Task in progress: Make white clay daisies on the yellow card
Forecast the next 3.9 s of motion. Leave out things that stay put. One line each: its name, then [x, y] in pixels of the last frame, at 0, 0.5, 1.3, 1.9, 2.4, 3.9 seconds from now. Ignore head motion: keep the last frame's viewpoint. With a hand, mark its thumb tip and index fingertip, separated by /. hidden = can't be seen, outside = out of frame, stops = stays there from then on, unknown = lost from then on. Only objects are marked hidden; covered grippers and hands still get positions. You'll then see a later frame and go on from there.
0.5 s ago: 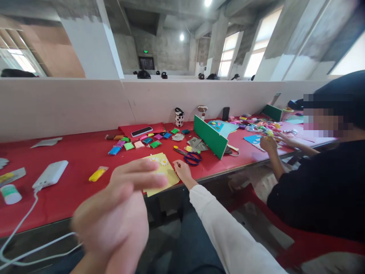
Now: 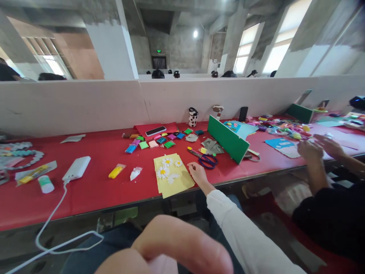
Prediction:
small piece of white clay: hidden [190, 165] [184, 165] [179, 164] [177, 168] hidden
right hand: [187, 166]/[188, 164] [186, 166]/[188, 163] [174, 180]/[166, 170] [178, 167]/[176, 164] [180, 163]/[179, 160] [161, 190]/[152, 181]

